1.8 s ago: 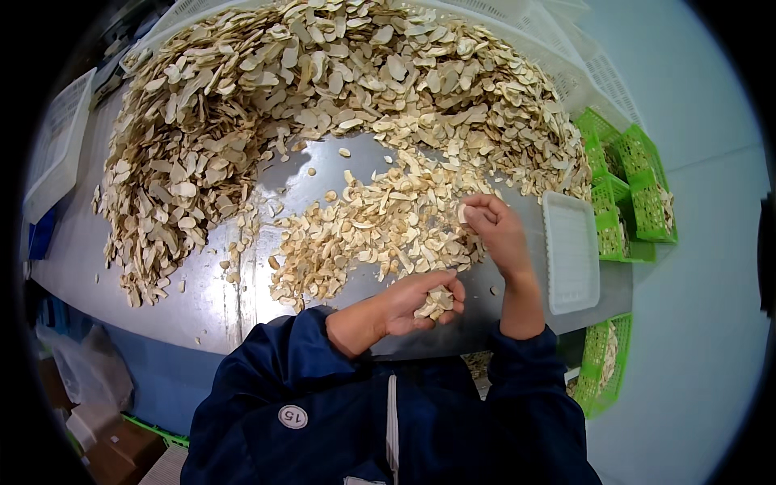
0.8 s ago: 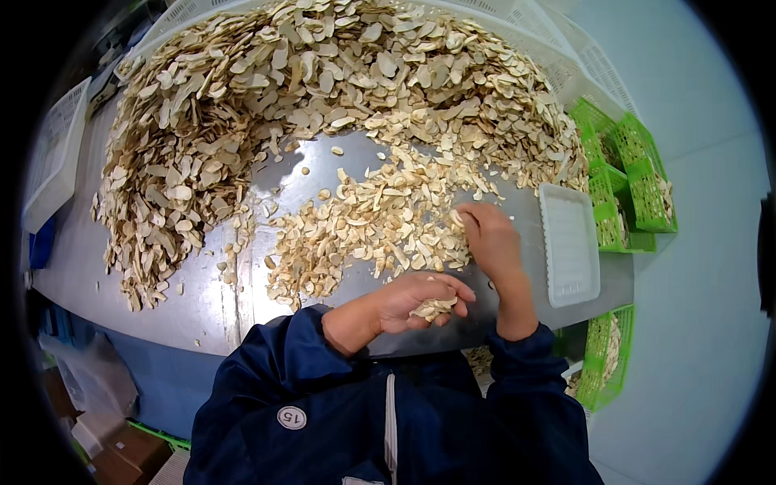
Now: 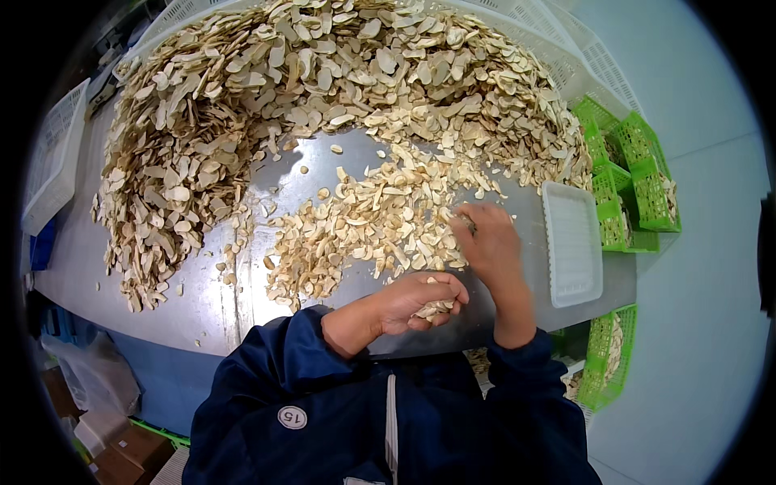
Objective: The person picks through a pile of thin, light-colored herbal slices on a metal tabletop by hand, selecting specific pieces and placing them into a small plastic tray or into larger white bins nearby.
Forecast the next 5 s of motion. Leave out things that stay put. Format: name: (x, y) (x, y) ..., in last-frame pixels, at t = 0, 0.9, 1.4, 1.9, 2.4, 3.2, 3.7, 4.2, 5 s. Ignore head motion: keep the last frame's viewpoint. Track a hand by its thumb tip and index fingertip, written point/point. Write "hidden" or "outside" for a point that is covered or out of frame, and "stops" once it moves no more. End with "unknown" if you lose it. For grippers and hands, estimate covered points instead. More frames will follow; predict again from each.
left hand: (457, 289)/(462, 299) (446, 258)/(456, 284) (456, 274)/(458, 311) (455, 273)/(462, 306) (452, 265)/(463, 303) (453, 268)/(463, 300) (449, 266)/(462, 292) (455, 279)/(462, 303) (447, 262)/(463, 293)
right hand: (460, 223)/(462, 216) (490, 247)/(491, 236) (478, 275)/(482, 269) (477, 236)/(477, 224) (500, 245)/(495, 238) (471, 213)/(478, 207) (465, 179)/(466, 165) (477, 226)/(475, 215) (479, 238)/(481, 231)

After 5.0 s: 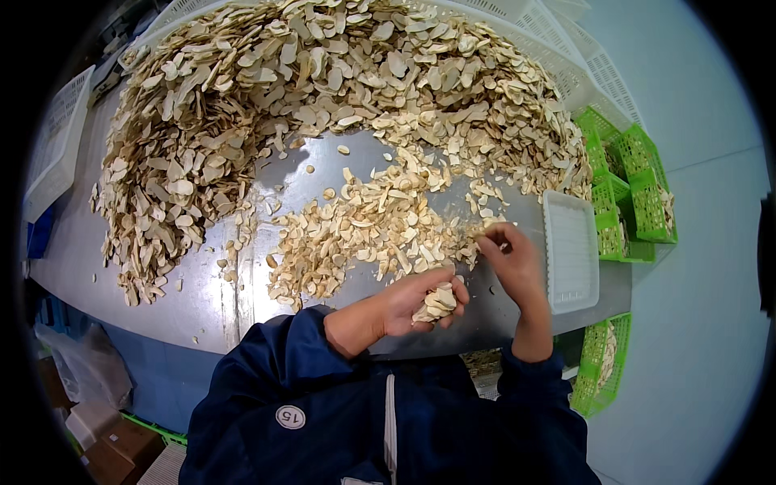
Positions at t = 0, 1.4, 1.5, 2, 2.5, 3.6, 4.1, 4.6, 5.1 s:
handful of pale herbal slices: (436, 303) (435, 302) (434, 299) (434, 304) (435, 314) (438, 327) (438, 321) (443, 318) (455, 273)
left hand: (448, 266)/(463, 297) (448, 267)/(461, 294) (446, 262)/(464, 291) (448, 271)/(456, 302) (456, 285)/(458, 311) (462, 302)/(459, 331) (460, 293)/(459, 322) (464, 290)/(464, 317) (466, 240)/(473, 268)
right hand: (480, 243)/(481, 236) (501, 211)/(506, 210) (495, 228)/(496, 224) (493, 232)/(494, 223) (489, 244)/(491, 237) (476, 247)/(480, 236) (476, 249)/(479, 240) (476, 249)/(479, 237) (475, 208)/(476, 186)

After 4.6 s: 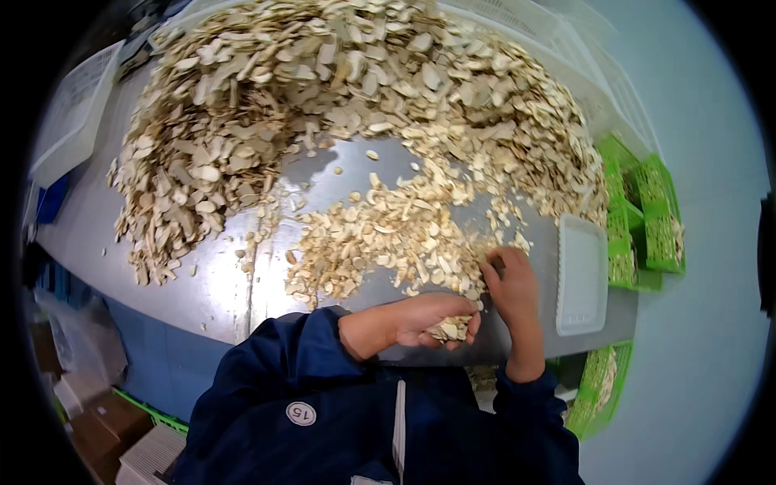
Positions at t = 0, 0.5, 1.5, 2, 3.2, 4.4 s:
handful of pale herbal slices: (451, 329) (466, 286) (452, 325) (449, 325) (442, 315) (447, 310)
left hand: (474, 303)/(471, 330) (479, 255)/(484, 282) (475, 299)/(474, 327) (471, 297)/(471, 327) (462, 281)/(475, 306) (459, 271)/(473, 302)
right hand: (488, 264)/(492, 253) (490, 224)/(493, 203) (482, 278)/(481, 262) (489, 247)/(488, 234) (499, 248)/(500, 243) (465, 223)/(464, 213)

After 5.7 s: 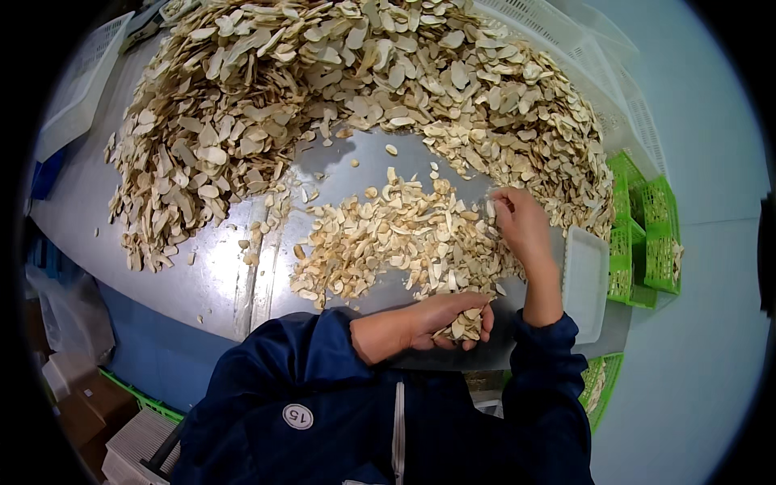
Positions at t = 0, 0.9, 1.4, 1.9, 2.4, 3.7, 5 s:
right hand: (497, 204)/(496, 197) (468, 204)/(470, 195) (487, 207)/(485, 208) (506, 213)/(500, 212) (490, 251)/(490, 239) (528, 245)/(522, 239) (465, 229)/(473, 227)

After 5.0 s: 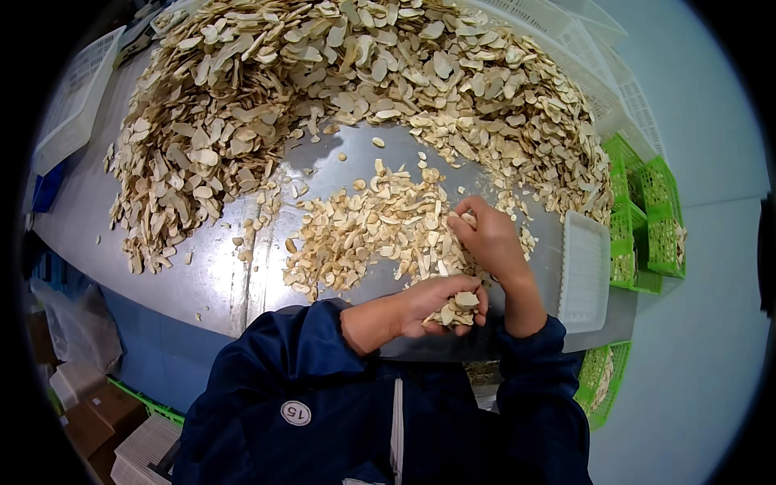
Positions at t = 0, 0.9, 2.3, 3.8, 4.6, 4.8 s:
handful of pale herbal slices: (456, 310) (456, 322) (436, 249) (504, 378) hidden hidden
left hand: (474, 277)/(483, 308) (479, 293)/(481, 324) (433, 215)/(452, 230) (526, 372)/(538, 354) (476, 320)/(464, 342) (479, 327)/(468, 346)
right hand: (455, 217)/(464, 215) (446, 251)/(455, 239) (505, 237)/(496, 240) (515, 387)/(514, 373) (495, 255)/(501, 242) (491, 253)/(496, 239)

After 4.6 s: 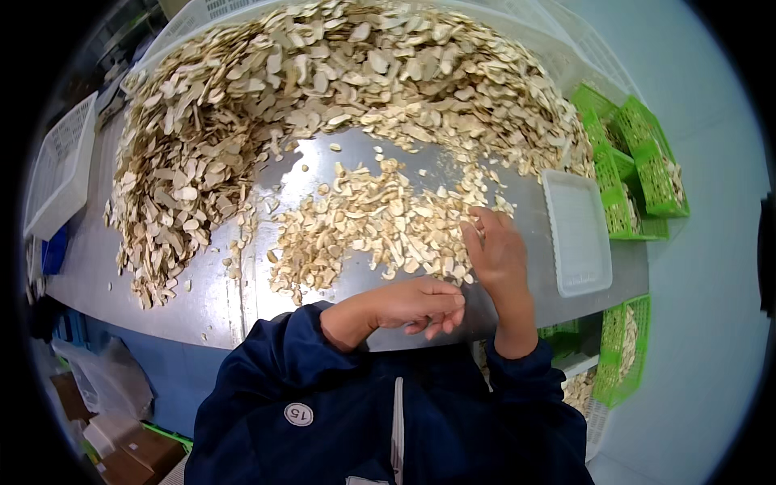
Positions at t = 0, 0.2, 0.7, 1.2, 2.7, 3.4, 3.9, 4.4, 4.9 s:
small pale herbal slice: hidden hidden hidden hidden (469, 305) (442, 311) stops
left hand: (461, 297)/(454, 323) (467, 304)/(460, 326) (465, 300)/(460, 322) (463, 285)/(464, 311) (466, 303)/(471, 299) (461, 283)/(469, 300) (458, 274)/(468, 301) stops
right hand: (470, 229)/(474, 215) (468, 229)/(472, 215) (469, 235)/(473, 228) (475, 244)/(478, 233) (457, 216)/(456, 211) (468, 231)/(471, 222) (465, 237)/(469, 228) (462, 242)/(462, 230) (482, 234)/(487, 228)

